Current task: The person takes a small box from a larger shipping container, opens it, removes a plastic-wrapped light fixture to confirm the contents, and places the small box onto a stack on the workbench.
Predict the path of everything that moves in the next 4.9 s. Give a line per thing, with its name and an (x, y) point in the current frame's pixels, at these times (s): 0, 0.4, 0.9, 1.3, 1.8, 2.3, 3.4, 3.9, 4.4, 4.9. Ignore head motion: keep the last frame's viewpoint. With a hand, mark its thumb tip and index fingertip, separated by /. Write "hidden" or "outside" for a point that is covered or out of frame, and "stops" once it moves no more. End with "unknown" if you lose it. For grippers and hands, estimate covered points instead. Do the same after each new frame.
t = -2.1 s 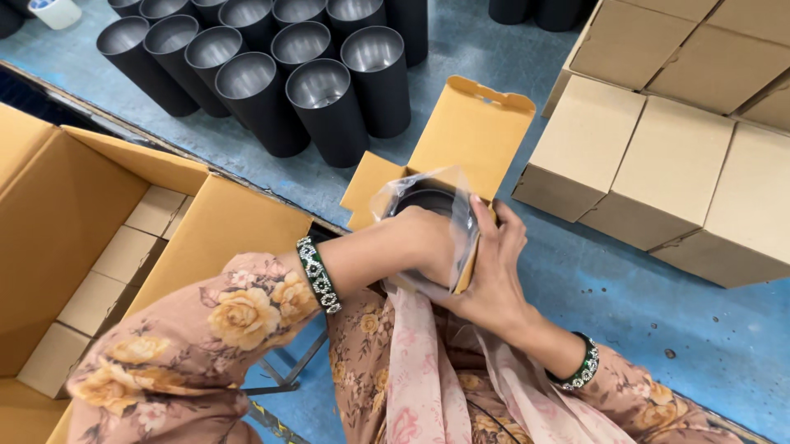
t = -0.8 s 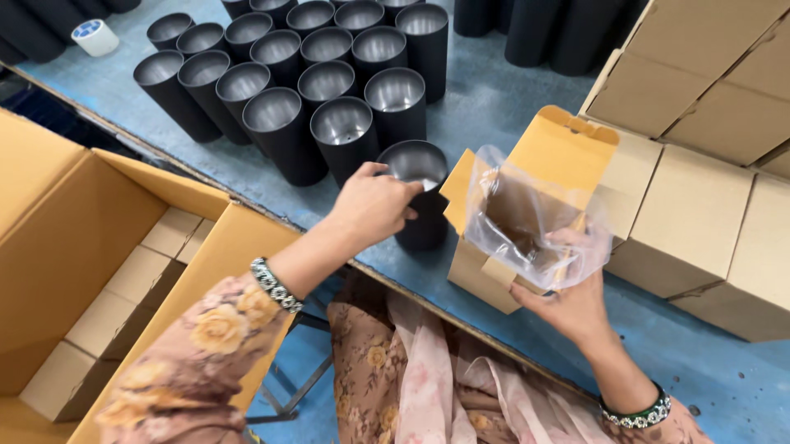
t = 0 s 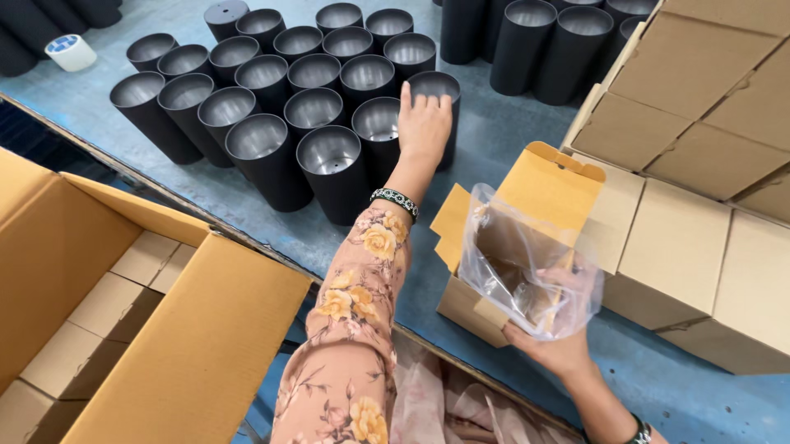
small brown cardboard box: (516, 253) (502, 263) (487, 275) (481, 274) (475, 273) (473, 295) (456, 305) stops
black cylindrical light fixture: (436, 113) (437, 134) stops
clear plastic bag: (528, 265) (513, 282) (503, 286) (481, 283) (481, 283) hidden hidden hidden hidden hidden
left hand: (438, 115)/(440, 104) (449, 236)/(472, 171) (496, 301)/(496, 295) (451, 274)/(463, 241) (440, 232)/(457, 215) (444, 267)/(446, 273) (464, 399)/(464, 356) (473, 382)/(465, 355) (467, 374)/(463, 345) (467, 369)/(465, 347)
right hand: (507, 323)/(547, 276) (498, 337)/(534, 278) (479, 338)/(555, 260) (526, 326)/(547, 268) (532, 268)/(515, 237) (502, 274)/(507, 243) (503, 353)/(494, 337) (492, 373)/(497, 339) (482, 375)/(485, 361) (481, 375)/(487, 364)

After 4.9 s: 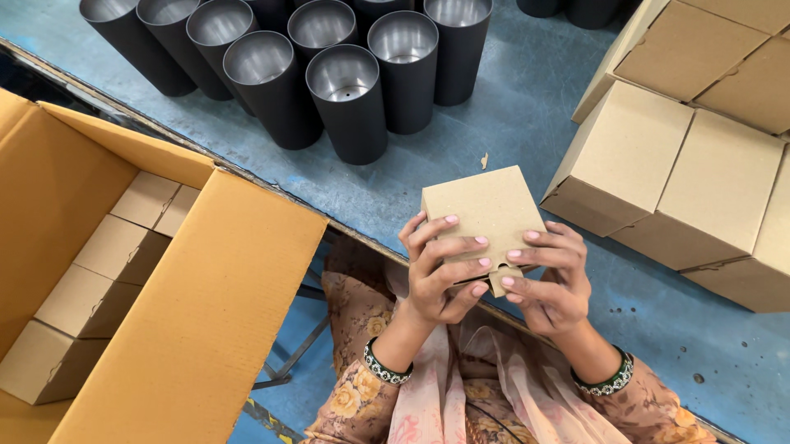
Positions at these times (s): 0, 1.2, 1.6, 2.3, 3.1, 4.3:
small brown cardboard box: (481, 224) (466, 231) (476, 214) outside hidden hidden
left hand: (488, 286)/(486, 265) (368, 201)/(380, 186) (413, 198)/(410, 197) (427, 198)/(422, 197) (186, 328)/(186, 302) (159, 402)/(149, 363)
right hand: (502, 292)/(508, 280) (497, 274)/(451, 186) (502, 270)/(470, 175) outside (519, 345)/(538, 306) (503, 294)/(503, 267)

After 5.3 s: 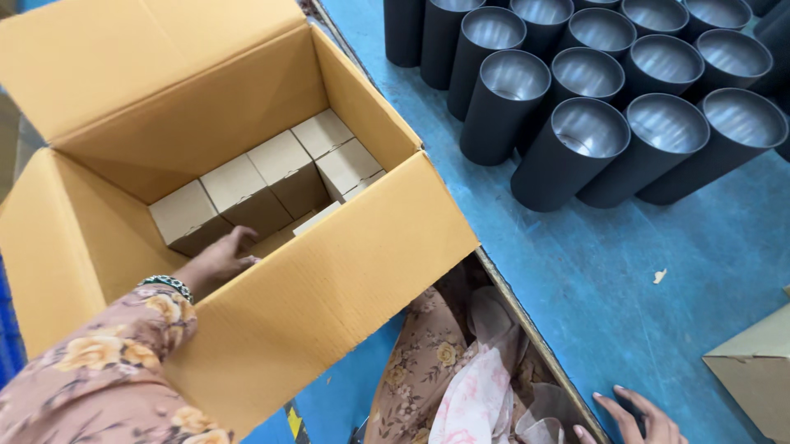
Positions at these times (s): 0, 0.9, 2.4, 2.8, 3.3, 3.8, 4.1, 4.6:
small brown cardboard box: hidden hidden hidden hidden hidden (264, 241) (234, 229) (436, 189)
left hand: (253, 261)/(243, 235) (276, 265)/(282, 239) (254, 274)/(265, 238) (282, 268)/(287, 259) (276, 273)/(297, 249) (274, 278)/(276, 240) (240, 237)/(242, 187) (409, 287)/(397, 183)
right hand: (574, 422)/(599, 399) (588, 415)/(605, 393) (575, 425)/(599, 404) (575, 426)/(600, 407) (579, 428)/(602, 405) (587, 434)/(607, 405) (593, 434)/(614, 404) (606, 438)/(638, 411)

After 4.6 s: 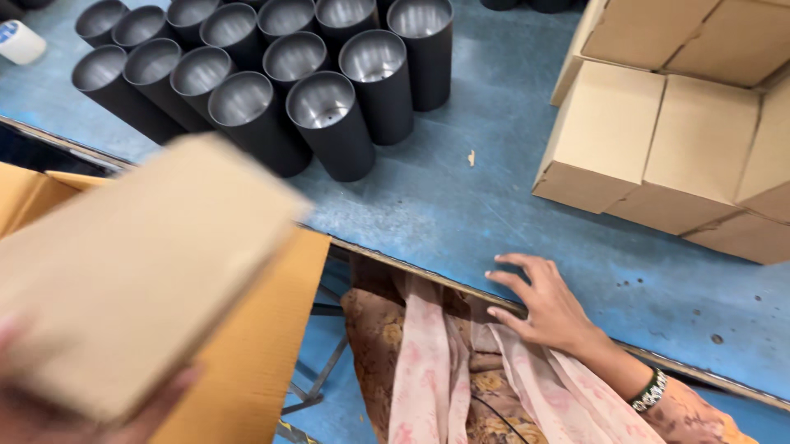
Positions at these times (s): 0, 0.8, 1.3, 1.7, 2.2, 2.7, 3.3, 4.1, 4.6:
small brown cardboard box: (148, 277) (590, 222) (585, 217) (599, 221) (611, 237) (550, 230) (509, 217) (494, 207) (497, 210)
clear plastic bag: hidden hidden hidden hidden hidden (573, 266) (524, 240) (485, 201) (500, 201)
left hand: (182, 375)/(114, 300) (560, 261)/(557, 206) (574, 265)/(554, 192) (601, 273)/(598, 183) (616, 263)/(624, 168) (512, 104)/(535, 100) (475, 159)/(481, 129) (475, 238)/(442, 214) (455, 254)/(443, 216)
right hand: (494, 310)/(495, 274) (563, 295)/(618, 263) (559, 286)/(618, 292) (577, 280)/(608, 300) (578, 289)/(670, 276) (559, 288)/(617, 260) (517, 264)/(565, 234) (521, 258)/(509, 200) (540, 250)/(551, 203)

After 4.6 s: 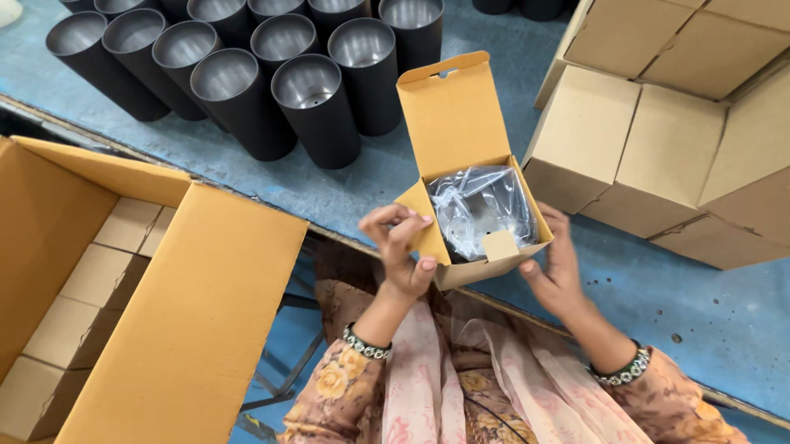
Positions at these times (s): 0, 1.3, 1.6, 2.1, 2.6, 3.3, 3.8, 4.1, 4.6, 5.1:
small brown cardboard box: (479, 216) (478, 219) (476, 215) (473, 200) (471, 203) stops
clear plastic bag: (481, 207) (480, 201) (481, 200) (496, 199) (483, 198) (486, 209) stops
left hand: (433, 259)/(424, 219) (472, 280)/(461, 247) (503, 293)/(478, 233) (506, 267)/(491, 229) (487, 249)/(468, 236) stops
right hand: (519, 258)/(533, 211) (515, 242)/(503, 240) (516, 233)/(516, 220) (553, 221)/(562, 217) (548, 230)/(549, 220) (551, 241)/(551, 222) stops

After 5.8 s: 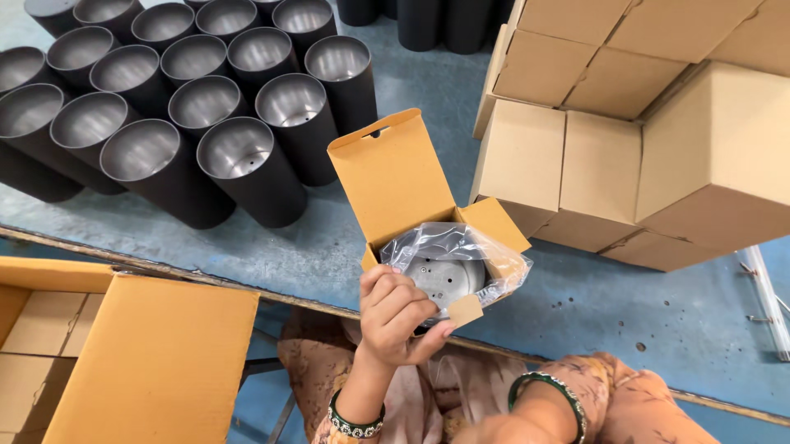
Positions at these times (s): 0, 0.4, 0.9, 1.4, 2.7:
left hand: (455, 321)/(431, 309) (455, 322)/(431, 311) (459, 322)/(434, 310) (334, 255)/(333, 242) (371, 229)/(365, 232)
right hand: (526, 443)/outside outside (538, 407)/(524, 399) (543, 11)/(551, 22) outside

